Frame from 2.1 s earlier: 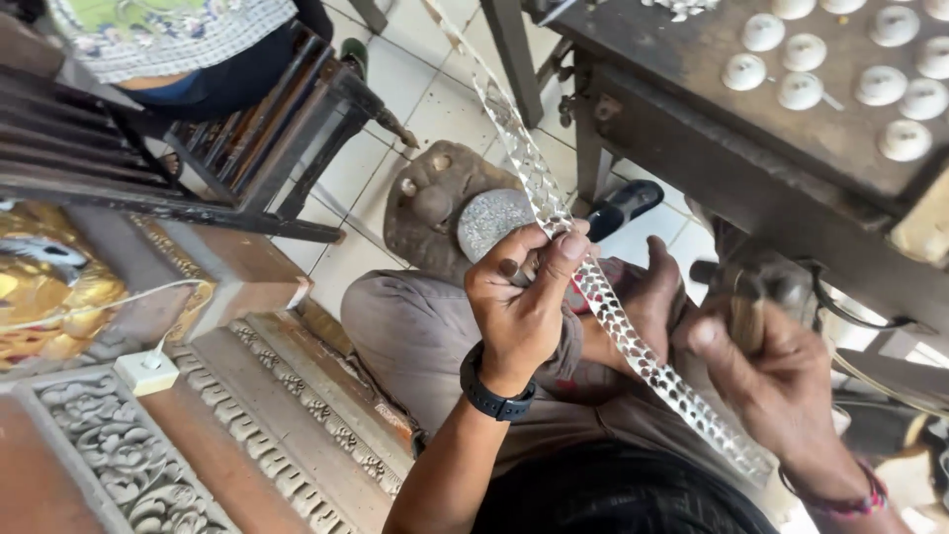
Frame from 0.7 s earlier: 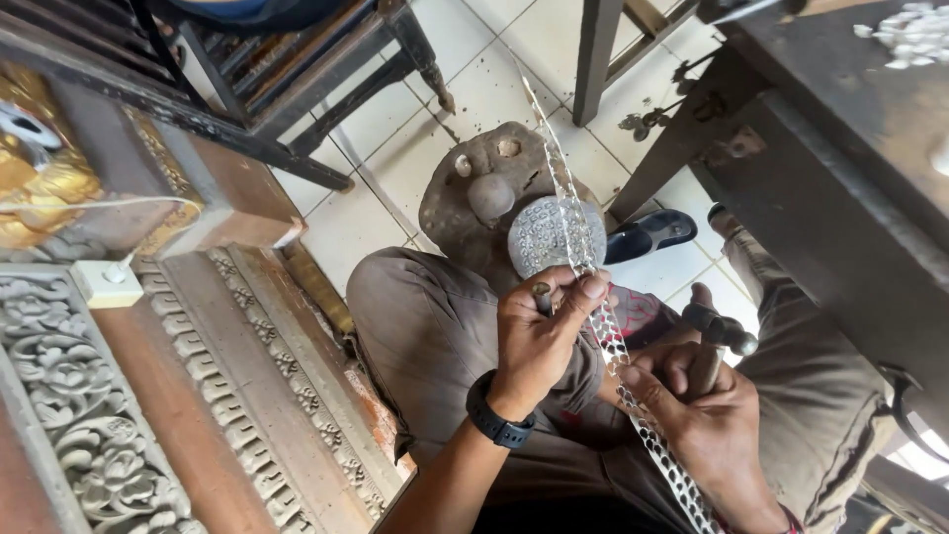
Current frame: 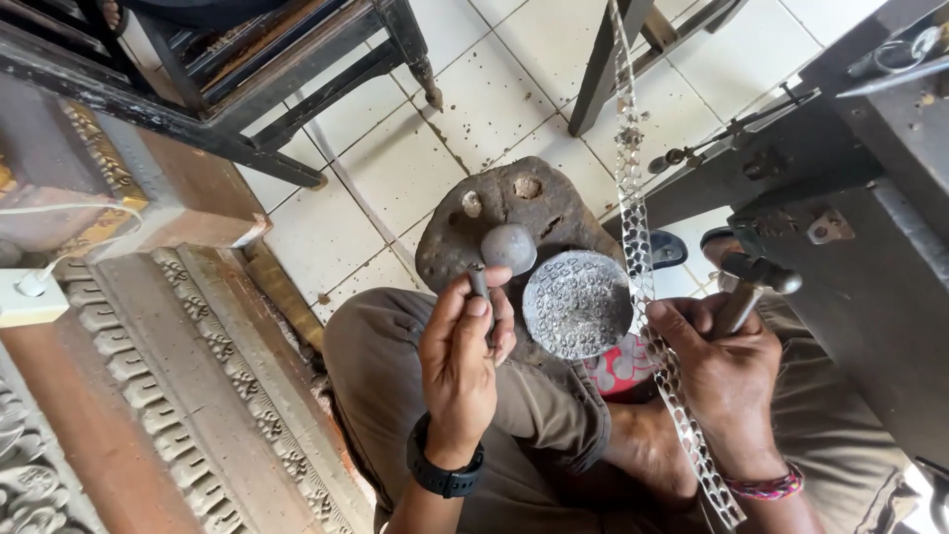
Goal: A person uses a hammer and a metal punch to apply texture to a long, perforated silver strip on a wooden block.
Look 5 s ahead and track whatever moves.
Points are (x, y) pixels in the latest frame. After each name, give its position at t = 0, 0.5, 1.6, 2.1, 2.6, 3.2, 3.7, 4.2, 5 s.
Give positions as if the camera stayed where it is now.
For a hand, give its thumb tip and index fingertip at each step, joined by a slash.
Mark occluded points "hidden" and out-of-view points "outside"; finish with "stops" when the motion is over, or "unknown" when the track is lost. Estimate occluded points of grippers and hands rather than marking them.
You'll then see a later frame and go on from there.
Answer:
long perforated silver strip: (639, 267) (607, 259) (611, 258) (610, 248) (613, 249) (617, 242) (616, 243) (593, 246) (594, 248)
wooden-handled hammer: (741, 300) (708, 285) (703, 277) (703, 278) (701, 277) (699, 277) (829, 319) (776, 341) hidden
metal punch: (480, 289) (551, 267) (571, 262) (610, 265) (616, 267) (626, 281) stops
left hand: (479, 306)/(507, 278) (547, 274)/(547, 252) (556, 255)/(572, 240) (616, 275)/(619, 243) (626, 274)/(628, 249) (633, 278)/(642, 262) (614, 287)/(629, 259) (610, 296)/(620, 270) (605, 291)/(621, 279)
right hand: (654, 308)/(701, 330) (627, 298)/(676, 317) (624, 288)/(640, 304) (631, 290)/(667, 310) (629, 288)/(664, 308) (630, 287)/(664, 312) (804, 347)/(786, 303) (802, 400)/(804, 362) (733, 371)/(727, 333)

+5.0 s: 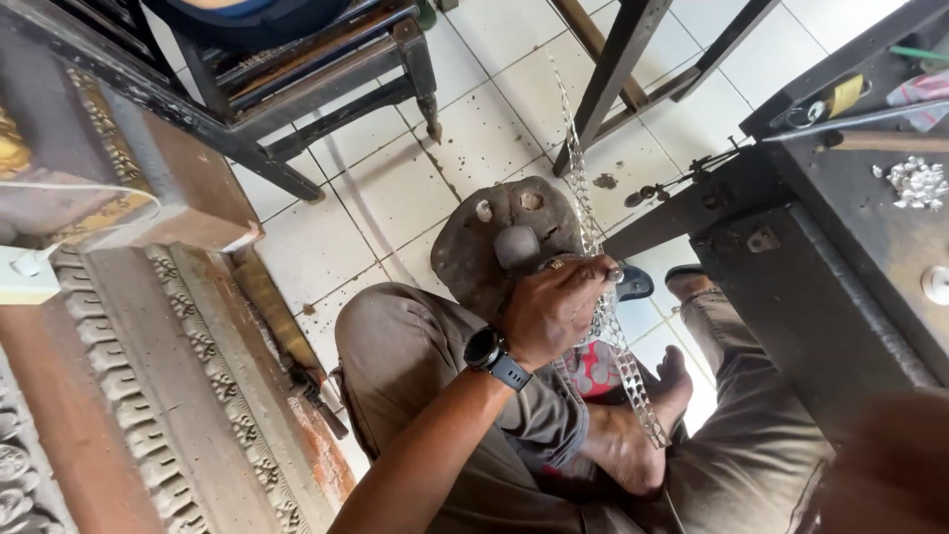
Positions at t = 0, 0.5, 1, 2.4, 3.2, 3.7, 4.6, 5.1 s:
long perforated silver strip: (593, 245) (598, 250) (614, 242) (617, 258) (721, 258) (724, 258) (715, 255) (716, 263)
wooden-handled hammer: hidden hidden (677, 298) (696, 294) (841, 392) (846, 392) (846, 398) (845, 407)
metal punch: (614, 276) (619, 279) (634, 267) (581, 248) (628, 251) (628, 269) (615, 233) (618, 282)
left hand: (599, 281)/(614, 269) (605, 279)/(618, 258) (617, 280)/(626, 272) (587, 257)/(597, 263) (630, 260)/(642, 244) (626, 273)/(642, 254) (619, 246)/(624, 246) (611, 275)/(613, 280)
right hand: (697, 341)/(693, 311) (685, 318)/(693, 322) (658, 322)/(675, 341) (641, 309)/(670, 326) (751, 376)/(795, 411) (753, 375)/(794, 415) (751, 384)/(790, 425) (754, 388)/(783, 424)

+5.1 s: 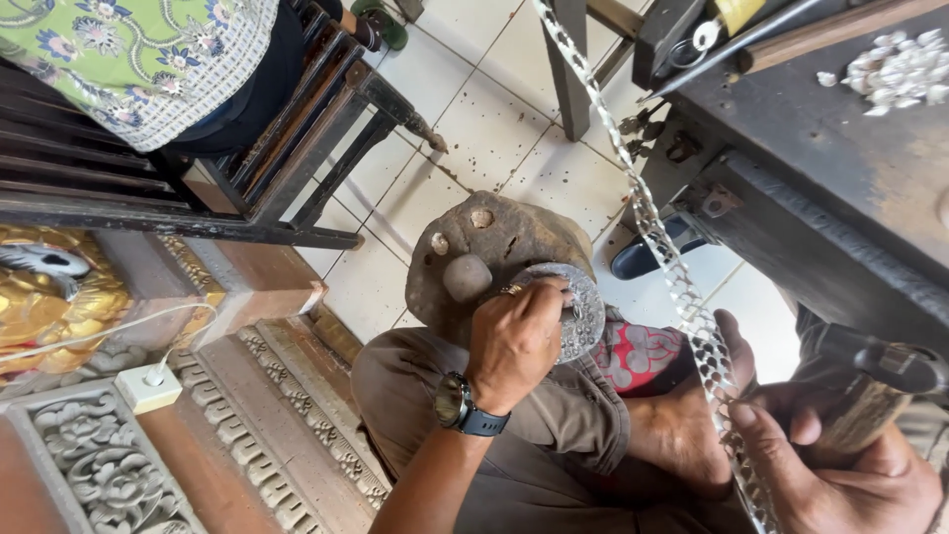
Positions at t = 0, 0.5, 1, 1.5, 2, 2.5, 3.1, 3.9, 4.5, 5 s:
long perforated silver strip: (664, 252) (728, 295) outside outside outside outside (653, 482) (528, 348) (605, 430) (661, 515)
wooden-handled hammer: (866, 409) outside outside outside outside outside outside hidden hidden hidden
metal punch: (566, 298) (533, 330) (637, 496) (738, 510) outside (929, 313) outside (517, 398) (594, 525) outside
left hand: (558, 292)/(560, 299) (587, 327)/(555, 347) (700, 468)/(692, 481) (873, 530)/outside outside outside outside (573, 392)/(551, 386) (675, 513)/(662, 527) outside
right hand: (744, 398)/(782, 444) (807, 484)/outside outside outside outside outside outside unknown

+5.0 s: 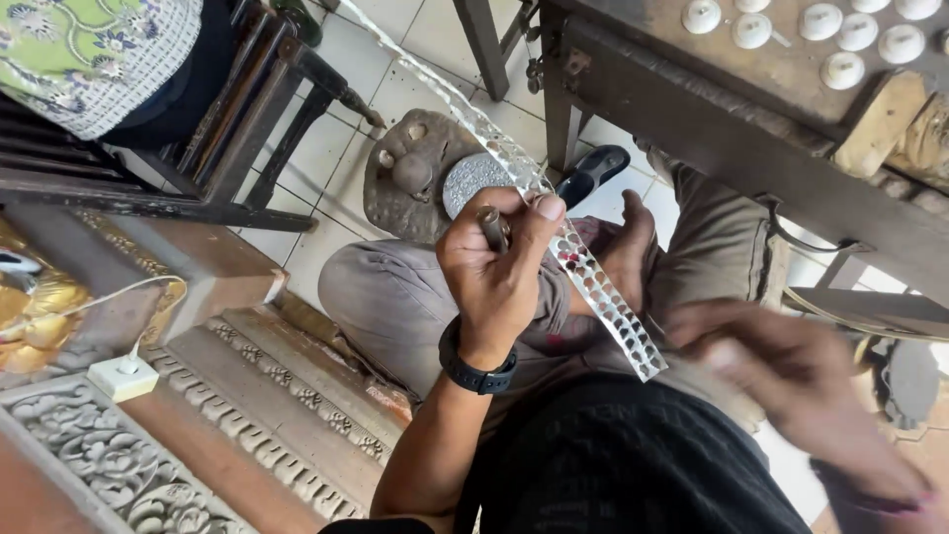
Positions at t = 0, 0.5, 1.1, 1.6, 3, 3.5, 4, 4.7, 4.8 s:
long perforated silver strip: (509, 153) (442, 129) (446, 127) (458, 127) (494, 126) (504, 106) (501, 103) (510, 100) (508, 98)
metal punch: (494, 230) (431, 181) (437, 166) (446, 165) (491, 197) (503, 213) stops
left hand: (548, 204)/(536, 221) (470, 156)/(468, 177) (474, 143)/(466, 156) (484, 141)/(475, 155) (520, 186)/(519, 207) (544, 202)/(533, 193) (538, 197)/(526, 188) (543, 201)/(532, 196) (542, 199)/(533, 195)
right hand: (709, 351)/(675, 331) (576, 302)/(570, 307) (576, 286)/(565, 269) (581, 284)/(569, 277) (573, 250)/(572, 265) (582, 236)/(567, 225) (560, 257)/(560, 247) (573, 247)/(571, 235) (571, 245)/(568, 240)

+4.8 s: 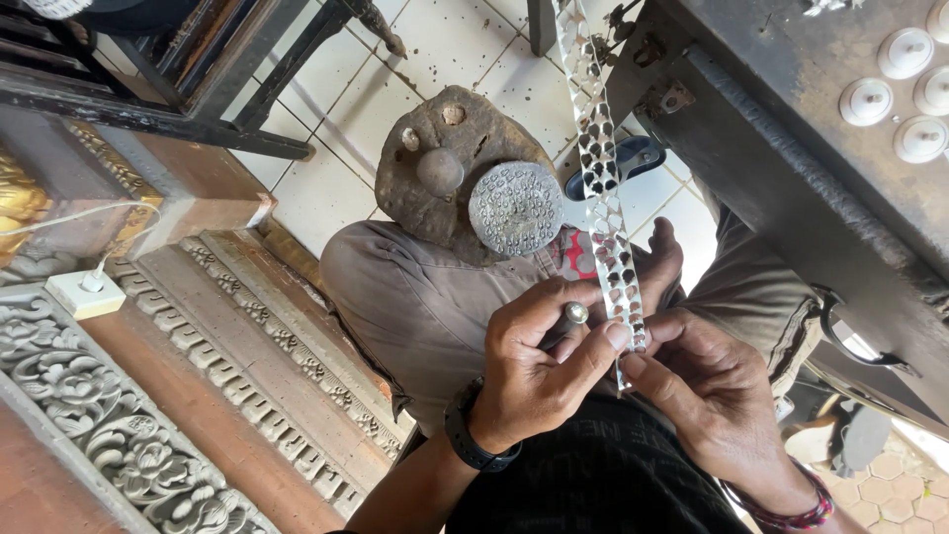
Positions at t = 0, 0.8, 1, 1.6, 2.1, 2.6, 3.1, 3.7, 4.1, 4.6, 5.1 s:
metal punch: (564, 325) (572, 326) (570, 326) (562, 321) (567, 323) (562, 321) (568, 326) (573, 328) (580, 327) (590, 330) (581, 335)
left hand: (619, 327)/(604, 310) (631, 342)/(614, 305) (630, 344)/(615, 306) (622, 337)/(603, 293) (627, 337)/(608, 294) (615, 329)/(601, 291) (618, 333)/(607, 303) (624, 335)/(612, 303) (620, 337)/(618, 305) (630, 348)/(632, 309) (642, 346)/(627, 317)
right hand: (628, 360)/(626, 352) (641, 366)/(635, 343) (653, 358)/(644, 338) (638, 381)/(634, 350) (631, 384)/(629, 355) (637, 375)/(628, 353) (636, 379)/(628, 354) (640, 367)/(633, 358) (636, 355)/(635, 353) (647, 352)/(642, 346) (638, 351)/(633, 346)

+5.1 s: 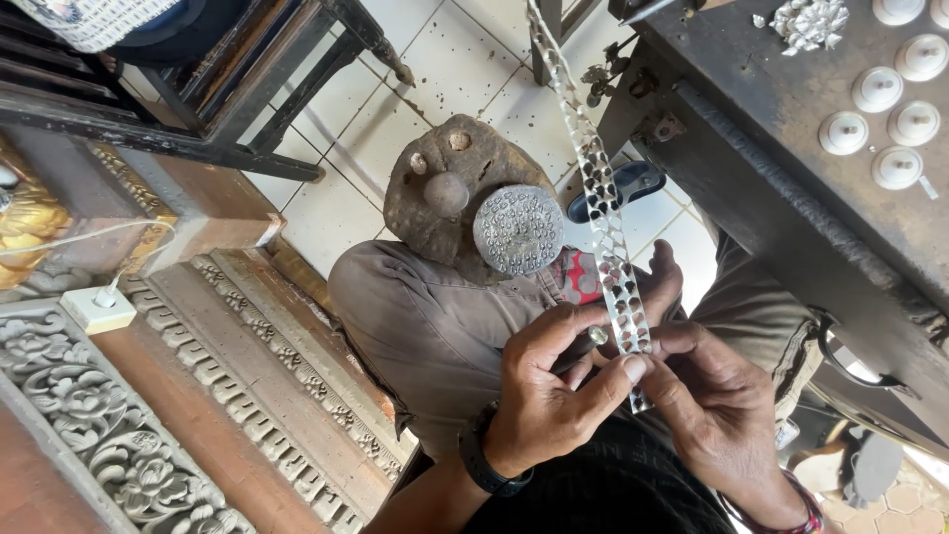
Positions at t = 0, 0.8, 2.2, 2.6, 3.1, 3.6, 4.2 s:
long perforated silver strip: (601, 193) (632, 187) (638, 192) (638, 198) (658, 203) stops
right hand: (638, 365)/(634, 360) (653, 355)/(642, 348) (641, 357)/(637, 357) (640, 370)/(634, 363) (641, 379)/(639, 381) (637, 382)/(635, 380) (639, 386)/(635, 386)

